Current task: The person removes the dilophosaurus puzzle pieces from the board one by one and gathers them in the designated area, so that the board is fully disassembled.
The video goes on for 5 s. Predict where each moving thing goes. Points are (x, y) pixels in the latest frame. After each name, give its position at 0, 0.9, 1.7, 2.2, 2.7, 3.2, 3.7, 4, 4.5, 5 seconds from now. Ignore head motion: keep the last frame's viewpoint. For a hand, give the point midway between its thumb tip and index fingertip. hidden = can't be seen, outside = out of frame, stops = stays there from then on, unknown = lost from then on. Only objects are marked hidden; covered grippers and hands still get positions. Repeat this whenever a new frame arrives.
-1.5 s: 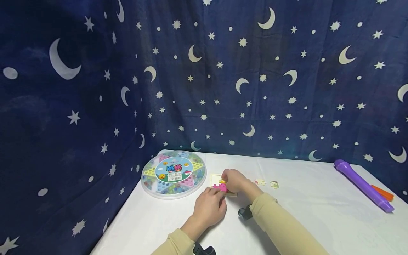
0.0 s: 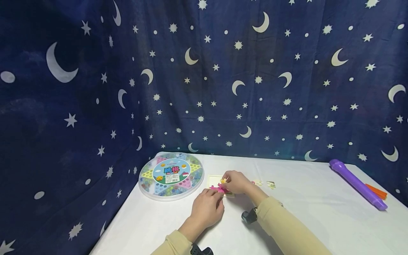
pink and yellow puzzle piece: (222, 184) (234, 184) (248, 184) (258, 189) (260, 192) stops
right hand: (223, 185) (237, 183) (252, 183) (261, 188) (261, 192) (262, 193) (254, 188) (248, 187) (238, 186) (233, 186)

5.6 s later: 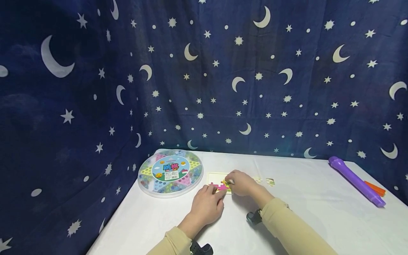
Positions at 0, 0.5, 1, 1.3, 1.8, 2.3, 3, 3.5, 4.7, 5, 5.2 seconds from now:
yellow and green puzzle piece: (226, 183) (226, 183) (226, 181) (226, 182) (226, 182) (231, 180) (245, 182) (257, 187) (271, 192) stops
left hand: (225, 196) (225, 197) (225, 196) (225, 197) (226, 197) (225, 197) (224, 197) (225, 196) (223, 196) (219, 195) (212, 193)
right hand: (229, 185) (229, 185) (230, 183) (229, 182) (230, 183) (234, 181) (249, 182) (262, 185) (277, 192) (276, 192) (267, 189)

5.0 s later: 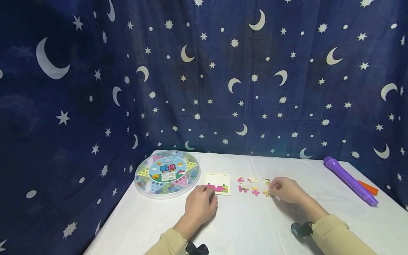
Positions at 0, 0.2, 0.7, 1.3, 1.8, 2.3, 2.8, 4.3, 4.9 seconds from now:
left hand: (215, 196) (209, 193) (207, 193) (206, 193) (216, 200) stops
right hand: (272, 192) (263, 189) (232, 187) (216, 186) (216, 183) (212, 185) (211, 186) (211, 186) (215, 182)

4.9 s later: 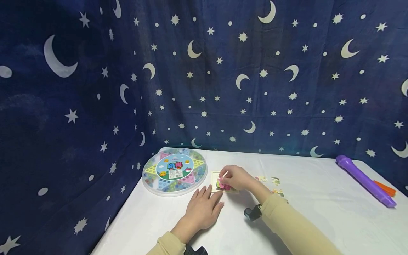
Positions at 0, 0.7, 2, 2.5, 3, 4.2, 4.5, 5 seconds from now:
pink corner puzzle piece with green edge: (221, 184) (244, 191) (253, 200) stops
right hand: (222, 181) (245, 189) (249, 191) (231, 186) (227, 187) stops

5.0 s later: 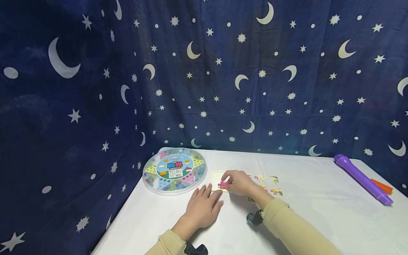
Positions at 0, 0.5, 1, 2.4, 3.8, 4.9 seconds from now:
pink edge puzzle piece: (224, 185) (234, 184) (261, 196) (266, 201) stops
right hand: (226, 186) (238, 186) (264, 197) (252, 193) (232, 186) (234, 183)

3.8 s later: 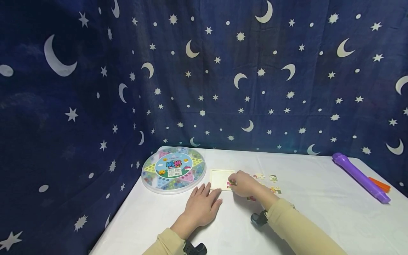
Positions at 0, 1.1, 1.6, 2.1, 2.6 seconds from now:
green and pink corner puzzle piece: (231, 184) (231, 184) (237, 184) (249, 188) (272, 191)
right hand: (231, 185) (233, 182) (238, 181) (251, 184) (272, 189)

